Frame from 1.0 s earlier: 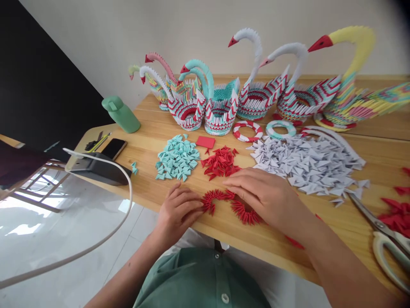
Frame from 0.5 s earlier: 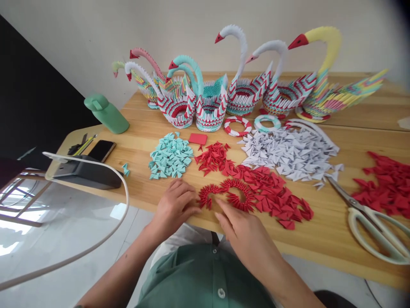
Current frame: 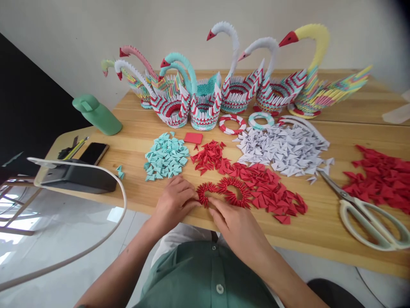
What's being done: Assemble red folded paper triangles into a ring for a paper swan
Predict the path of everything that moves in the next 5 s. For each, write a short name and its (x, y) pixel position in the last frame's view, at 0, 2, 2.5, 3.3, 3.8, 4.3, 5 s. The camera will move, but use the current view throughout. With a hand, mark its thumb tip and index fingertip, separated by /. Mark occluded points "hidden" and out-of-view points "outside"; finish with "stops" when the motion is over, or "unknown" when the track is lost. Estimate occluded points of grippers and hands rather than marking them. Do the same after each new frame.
curved chain of interlocked red paper triangles: (224, 192) (232, 205) (223, 193) stops
left hand: (202, 200)/(198, 202) (207, 277)/(214, 276) (217, 191)/(220, 196) (215, 187)/(217, 190) (215, 183)/(216, 195) (214, 181)/(216, 191) (215, 179)/(219, 189)
right hand: (213, 208)/(206, 198) (244, 252)/(230, 246) (234, 185)/(222, 189) (227, 186)/(220, 188) (225, 185)/(221, 192) (224, 186)/(221, 188) (224, 186)/(222, 189)

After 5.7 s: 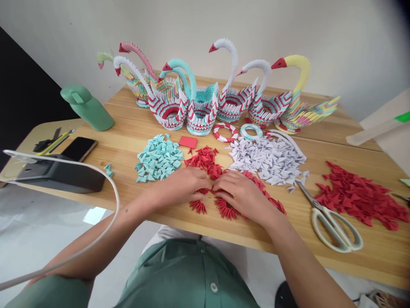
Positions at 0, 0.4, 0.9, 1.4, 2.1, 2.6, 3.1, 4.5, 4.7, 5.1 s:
curved chain of interlocked red paper triangles: (214, 199) (217, 200) (218, 200) (216, 200) (215, 201) (217, 202) (223, 204) stops

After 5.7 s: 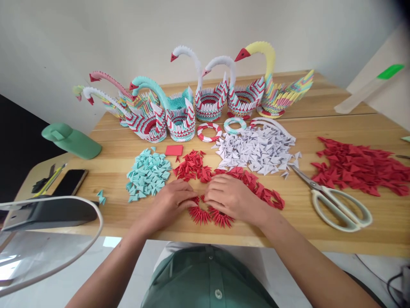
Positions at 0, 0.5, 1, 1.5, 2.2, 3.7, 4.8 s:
left hand: (198, 200)/(200, 199) (198, 200)/(201, 201) (199, 200)/(201, 200) (198, 200)/(201, 200) (197, 205)/(200, 197) (197, 225)/(191, 201) (206, 196)/(209, 195)
right hand: (206, 200)/(208, 203) (206, 199)/(209, 203) (206, 200)/(206, 205) (205, 200)/(207, 204) (212, 199)/(210, 196) (229, 216)/(224, 196) (215, 197)/(208, 189)

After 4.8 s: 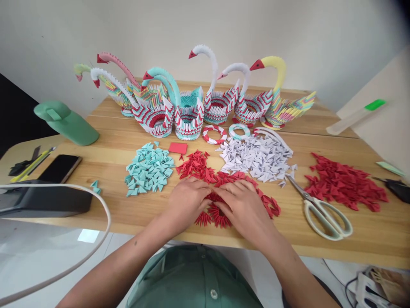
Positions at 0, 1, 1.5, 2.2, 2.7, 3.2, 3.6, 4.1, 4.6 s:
right hand: (218, 198)/(212, 190) (224, 198)/(216, 195) (237, 224)/(227, 215) (221, 211)/(217, 205) (218, 212)/(211, 200) (220, 212)/(211, 204) (222, 212)/(210, 208) (215, 212)/(210, 208) (219, 211)/(210, 208)

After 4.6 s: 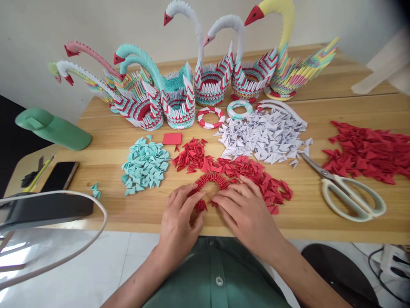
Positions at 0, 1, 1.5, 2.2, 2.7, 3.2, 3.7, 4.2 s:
curved chain of interlocked red paper triangles: (211, 192) (213, 188) (216, 193) (212, 192) (215, 193) (218, 194) (220, 193) (216, 194)
left hand: (197, 207)/(205, 194) (195, 207)/(207, 193) (198, 206)/(207, 194) (194, 207)/(205, 194) (196, 206)/(205, 193) (221, 197)/(225, 200) (224, 199)/(231, 205) (199, 203)/(205, 198)
right hand: (221, 202)/(211, 200) (221, 201)/(210, 196) (234, 199)/(222, 195) (218, 199)/(216, 196) (246, 199)/(237, 194) (242, 205)/(240, 208) (240, 202)/(236, 207) (237, 204)/(232, 199)

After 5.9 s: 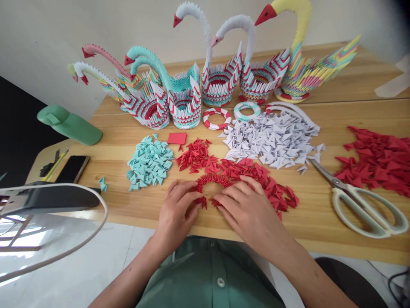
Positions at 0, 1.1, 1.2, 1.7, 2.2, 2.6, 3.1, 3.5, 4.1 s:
curved chain of interlocked red paper triangles: (213, 192) (217, 192) (217, 192) (216, 192) (209, 202) (206, 204) (204, 202) stops
left hand: (194, 201)/(203, 197) (197, 202)/(203, 198) (196, 201)/(201, 194) (210, 205)/(211, 183) (195, 207)/(205, 188) (196, 213)/(198, 191) (197, 213)/(192, 205) (195, 211)/(194, 206) (193, 210)/(196, 205)
right hand: (222, 200)/(215, 199) (237, 195)/(228, 189) (246, 192)/(235, 185) (223, 203)/(221, 181) (215, 215)/(212, 193) (218, 216)/(218, 207) (208, 213)/(211, 201) (207, 211)/(207, 199) (209, 207)/(205, 200)

